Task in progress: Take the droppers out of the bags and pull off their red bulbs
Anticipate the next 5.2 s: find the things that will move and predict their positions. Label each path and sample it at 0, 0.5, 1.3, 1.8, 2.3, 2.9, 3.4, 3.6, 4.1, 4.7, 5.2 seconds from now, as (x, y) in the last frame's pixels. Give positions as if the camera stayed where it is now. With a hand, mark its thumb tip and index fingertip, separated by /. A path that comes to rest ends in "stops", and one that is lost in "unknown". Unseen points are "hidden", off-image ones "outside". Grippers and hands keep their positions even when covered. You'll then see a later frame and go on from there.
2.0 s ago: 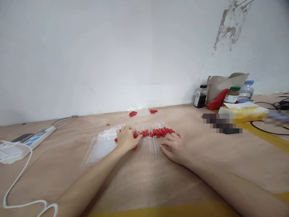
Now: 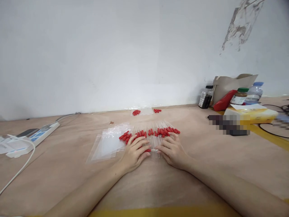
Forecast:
red rubber dropper bulb: (148, 151) (148, 155) (120, 130) (121, 134) (121, 135) hidden hidden hidden hidden hidden hidden
clear glass dropper tube: (155, 151) (156, 154) (147, 141) (145, 148) (145, 149) (145, 149) hidden hidden hidden hidden hidden
red rubber dropper bulb: hidden hidden hidden hidden (145, 134) (145, 132) (146, 140) (146, 143) (148, 155) (146, 158) (132, 138)
clear glass dropper tube: hidden hidden hidden hidden (146, 127) (146, 126) (149, 124) (150, 124) (153, 155) (155, 157) (160, 145)
left hand: (149, 153)/(152, 147) (145, 154)/(146, 156) (120, 131)/(118, 131) (120, 132)/(121, 132) (124, 135)/(125, 133) (146, 129)/(144, 130) unknown
right hand: (159, 150)/(157, 150) (164, 152)/(163, 154) (148, 141)/(146, 142) (137, 160)/(143, 151) (159, 146)/(157, 146) (172, 142)/(170, 144) (172, 142)/(169, 143) (171, 142)/(170, 132) (157, 155)/(153, 152) (161, 157)/(161, 159) (170, 146)/(166, 146)

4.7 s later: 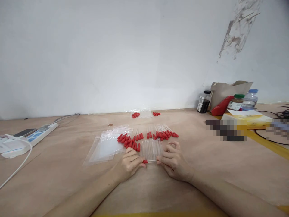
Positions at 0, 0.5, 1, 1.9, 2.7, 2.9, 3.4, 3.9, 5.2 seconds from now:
red rubber dropper bulb: (144, 162) (131, 141) (118, 134) (120, 137) hidden hidden hidden hidden hidden
clear glass dropper tube: (153, 161) (158, 148) (148, 145) (145, 153) hidden hidden hidden hidden hidden
red rubber dropper bulb: hidden hidden hidden (135, 138) (135, 138) (135, 138) (140, 151) (144, 154) (120, 133)
clear glass dropper tube: hidden hidden hidden (137, 130) (146, 137) (148, 138) (150, 151) (151, 154) (149, 145)
left hand: (146, 166)/(146, 161) (127, 143)/(130, 140) (117, 134)/(116, 133) (124, 136)/(123, 137) unknown
right hand: (159, 160)/(159, 163) (168, 150)/(165, 150) (151, 145)/(148, 145) (148, 155)/(152, 152) (170, 145)/(168, 145) (167, 147)/(167, 136) (153, 153)/(151, 148) (155, 153)/(153, 153) (150, 147)/(151, 149)

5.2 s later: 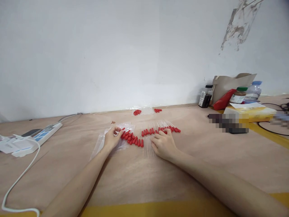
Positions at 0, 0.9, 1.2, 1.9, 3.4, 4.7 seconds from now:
red rubber dropper bulb: (143, 134) (143, 134) (142, 132) (138, 129) (140, 148) (124, 126)
clear glass dropper tube: hidden (144, 127) (144, 126) (140, 122) (163, 148) (152, 145)
left hand: (123, 131)/(121, 130) (131, 133)/(130, 132) (145, 132)/(141, 135) (138, 131)/(136, 133) (143, 150)/(143, 150) (126, 124)/(124, 128)
right hand: (153, 142)/(154, 144) (164, 137)/(165, 138) (170, 138)/(170, 141) (170, 138)/(168, 139) (167, 145)/(166, 147) (150, 150)/(153, 145)

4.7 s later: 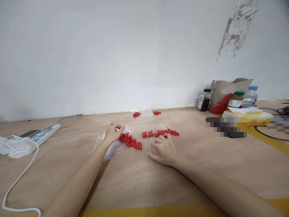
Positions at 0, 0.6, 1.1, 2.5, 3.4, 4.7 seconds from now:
red rubber dropper bulb: (144, 135) (145, 134) (137, 126) (149, 156) (128, 136) (125, 139)
clear glass dropper tube: (144, 128) (145, 127) (139, 119) (155, 155) (162, 139) (152, 148)
left hand: (125, 127)/(123, 130) (146, 134)/(140, 137) (139, 127)/(137, 129) (149, 155)/(149, 155) (126, 138)/(130, 135) (131, 136)/(130, 135)
right hand: (148, 153)/(151, 148) (148, 155)/(152, 149) (157, 138)/(157, 136) (160, 154)/(159, 155) (171, 142)/(168, 141) (148, 154)/(152, 145)

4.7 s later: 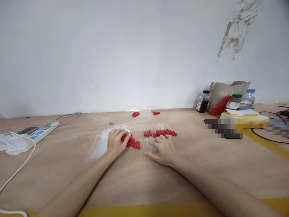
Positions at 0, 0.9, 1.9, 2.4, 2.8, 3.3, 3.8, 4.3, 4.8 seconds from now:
red rubber dropper bulb: (145, 133) hidden (146, 152) (131, 146) (111, 131) (114, 132) (120, 136) hidden hidden
clear glass dropper tube: (145, 127) (143, 125) (153, 152) (167, 143) (164, 135) (153, 142) (149, 147) hidden hidden
red rubber dropper bulb: hidden (148, 134) (148, 134) (148, 134) (148, 134) (148, 134) (148, 134) (148, 134) (144, 128)
left hand: (130, 134)/(129, 134) (142, 127)/(140, 128) (147, 152)/(147, 150) (131, 145)/(133, 144) (113, 132)/(113, 131) (119, 131)/(119, 131) (124, 134)/(125, 133) (144, 133)/(141, 136) (145, 128)/(142, 133)
right hand: (146, 153)/(150, 144) (169, 141)/(166, 141) (157, 152)/(155, 151) (168, 144)/(166, 146) (168, 138)/(165, 139) (154, 141)/(152, 141) (144, 153)/(149, 148) (167, 139)/(165, 141) (172, 142)/(171, 145)

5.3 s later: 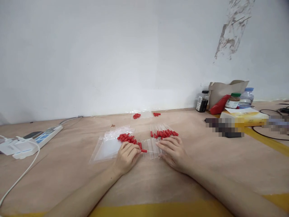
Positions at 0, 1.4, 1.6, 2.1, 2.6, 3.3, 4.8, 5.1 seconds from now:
red rubber dropper bulb: (144, 151) (135, 143) (130, 135) (125, 136) (125, 130) (129, 134) hidden hidden
clear glass dropper tube: (154, 153) (166, 144) (166, 141) (165, 141) (162, 144) hidden hidden hidden
left hand: (140, 152)/(140, 154) (133, 145)/(137, 143) (128, 140)/(131, 135) (125, 137)/(124, 135) (124, 137)/(125, 133) (127, 138)/(127, 135) (153, 129)/(150, 132) (144, 138)/(143, 142)
right hand: (161, 153)/(157, 144) (171, 146)/(168, 146) (172, 145)/(167, 143) (169, 142)/(169, 146) (164, 147)/(163, 144) (166, 146)/(164, 145) (169, 144)/(169, 131) (167, 146)/(167, 132)

